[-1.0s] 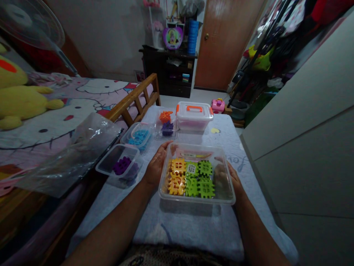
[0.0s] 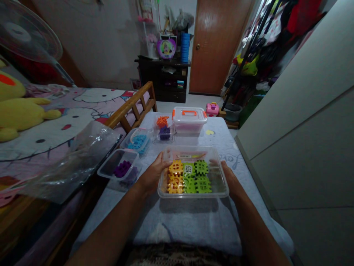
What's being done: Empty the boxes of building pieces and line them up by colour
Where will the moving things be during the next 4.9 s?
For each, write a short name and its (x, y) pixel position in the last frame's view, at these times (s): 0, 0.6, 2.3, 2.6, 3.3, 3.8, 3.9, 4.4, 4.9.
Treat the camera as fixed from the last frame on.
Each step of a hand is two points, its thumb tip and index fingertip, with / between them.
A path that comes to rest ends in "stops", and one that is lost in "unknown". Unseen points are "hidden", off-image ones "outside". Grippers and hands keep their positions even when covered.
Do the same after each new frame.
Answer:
large clear plastic tub: (192, 174) (192, 165) (211, 170) (202, 167) (192, 167) (187, 168) (186, 168) (220, 162) (230, 148)
yellow and green building pieces: (188, 177) (189, 166) (207, 170) (204, 171) (196, 170) (186, 171) (186, 172) (189, 177) (189, 177)
left hand: (174, 161)/(174, 149) (175, 158)/(176, 143) (192, 167)/(192, 166) (181, 159)/(181, 154) (182, 160)/(187, 154) (145, 170)/(161, 166) (152, 169)/(161, 165) (190, 159)/(198, 162) (237, 170)/(234, 153)
right hand: (222, 162)/(207, 166) (217, 161)/(207, 154) (221, 145)/(218, 139) (216, 145)/(214, 140) unknown

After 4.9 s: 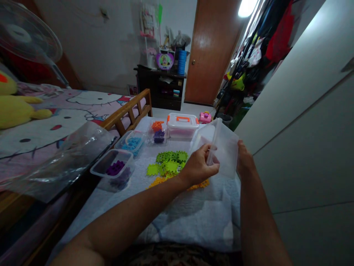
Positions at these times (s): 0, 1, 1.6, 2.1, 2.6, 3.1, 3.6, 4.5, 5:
large clear plastic tub: (217, 149) (208, 147) (215, 131) (215, 125) (212, 120) stops
clear box with orange latches: (182, 129) (182, 129) (182, 129) (182, 129) (182, 129) (182, 129) (182, 129) (184, 131) (194, 149)
clear lid with orange handle: (183, 120) (183, 120) (183, 120) (183, 120) (183, 120) (183, 120) (183, 120) (184, 122) (196, 139)
left hand: (221, 167)/(218, 153) (187, 148)/(191, 141) (178, 143)/(180, 138) (205, 142)/(209, 131) (207, 138)/(208, 125) (209, 138)/(209, 125) (207, 139)/(209, 129) (174, 127)/(176, 122) (178, 136)/(175, 134)
right hand: (238, 139)/(229, 140) (210, 163)/(214, 164) (224, 142)/(224, 140) (226, 134)/(225, 131) (223, 127)/(220, 124) (222, 126)/(219, 123) (221, 127)/(221, 120) (197, 127)/(198, 128) (212, 145)/(210, 143)

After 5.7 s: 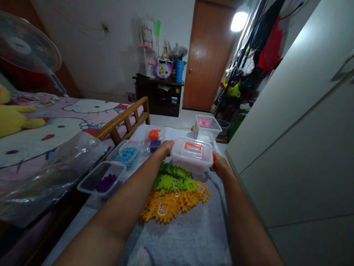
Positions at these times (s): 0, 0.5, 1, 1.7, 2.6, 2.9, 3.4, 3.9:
clear box with orange latches: (191, 159) (190, 158) (190, 157) (193, 157) (182, 161) (183, 157) (179, 159) (177, 151)
clear lid with orange handle: (192, 149) (191, 147) (190, 147) (226, 141) (213, 164) stops
red building pieces: hidden hidden hidden (191, 157) (180, 158) (180, 163) (182, 163) (182, 182)
left hand: (179, 144)/(177, 144) (174, 141)/(174, 143) (177, 139)/(176, 145) (180, 147)/(175, 148) (164, 162)/(159, 164) (162, 167)/(159, 169) (157, 174)/(154, 164) (156, 165)/(154, 156)
right hand: (212, 150)/(209, 157) (197, 147)/(196, 146) (194, 146)/(195, 144) (233, 137)/(231, 135) (202, 167)/(199, 155) (198, 166)/(198, 162) (196, 170)/(197, 164) (194, 164)/(195, 159)

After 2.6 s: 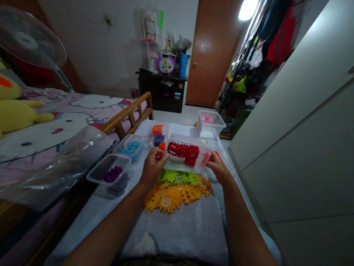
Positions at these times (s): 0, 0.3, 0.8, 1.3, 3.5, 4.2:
clear box with orange latches: (185, 155) (186, 152) (182, 154) (181, 146) (187, 144) (185, 142)
clear lid with orange handle: (217, 157) (217, 157) (217, 157) (217, 157) (216, 162) (212, 135)
red building pieces: (184, 153) (183, 158) (184, 158) (184, 175) stops
left hand: (168, 156)/(163, 157) (166, 161)/(163, 162) (161, 167)/(158, 157) (160, 159)/(159, 150) (171, 142)/(169, 140) (171, 141)/(170, 135)
right hand: (206, 162)/(203, 151) (202, 161)/(201, 158) (200, 165)/(201, 159) (198, 159)/(199, 154) (215, 157)/(217, 158) (218, 133)/(214, 132)

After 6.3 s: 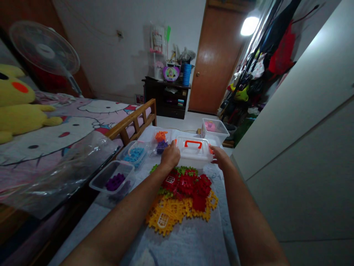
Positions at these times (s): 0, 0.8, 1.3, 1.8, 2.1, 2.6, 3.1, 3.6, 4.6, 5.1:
clear box with orange latches: (193, 154) (194, 134) stops
clear lid with orange handle: (193, 146) (194, 129) (194, 125) stops
clear clamshell container: (161, 143) (162, 142) (163, 141) (165, 141) (168, 141) (171, 146) (180, 152) (182, 154) (185, 156) (177, 145)
purple and orange building pieces: (161, 142) (162, 140) (163, 139) (166, 138) (168, 139) (170, 144) (179, 153) (180, 160) (184, 163) (182, 160)
left hand: (176, 148)/(176, 144) (163, 145)/(162, 148) (162, 145)/(161, 148) (164, 146)/(162, 148) (164, 147)/(163, 148) (162, 150)/(160, 151) (166, 151)/(164, 151) (164, 149)/(165, 153) (170, 164)/(167, 167) (167, 159)/(162, 163)
right hand: (208, 147)/(207, 149) (199, 139)/(201, 142) (194, 131)/(195, 134) (193, 130)/(195, 133) (193, 131)/(195, 133) (184, 138)/(186, 139) (194, 154)/(198, 154) (198, 162)/(202, 161) (214, 168)/(215, 163) (215, 166)/(216, 165)

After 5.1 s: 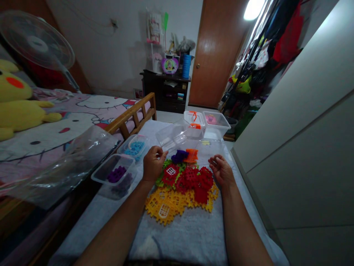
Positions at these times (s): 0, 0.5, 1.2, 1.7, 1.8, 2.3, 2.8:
clear clamshell container: (177, 138) (188, 148) (188, 150) (188, 151) (187, 151) (184, 150) (182, 149)
left hand: (167, 152)/(162, 156) (171, 152)/(166, 153) (175, 153)/(169, 155) (173, 151)/(168, 156) (172, 151)/(168, 154) (169, 149)/(165, 152) (165, 148)/(162, 151)
right hand: (215, 158)/(217, 158) (214, 155)/(213, 155) (207, 156)/(205, 154) (206, 156)/(206, 161) (204, 156)/(208, 164) (205, 157)/(206, 164) (203, 157)/(203, 162)

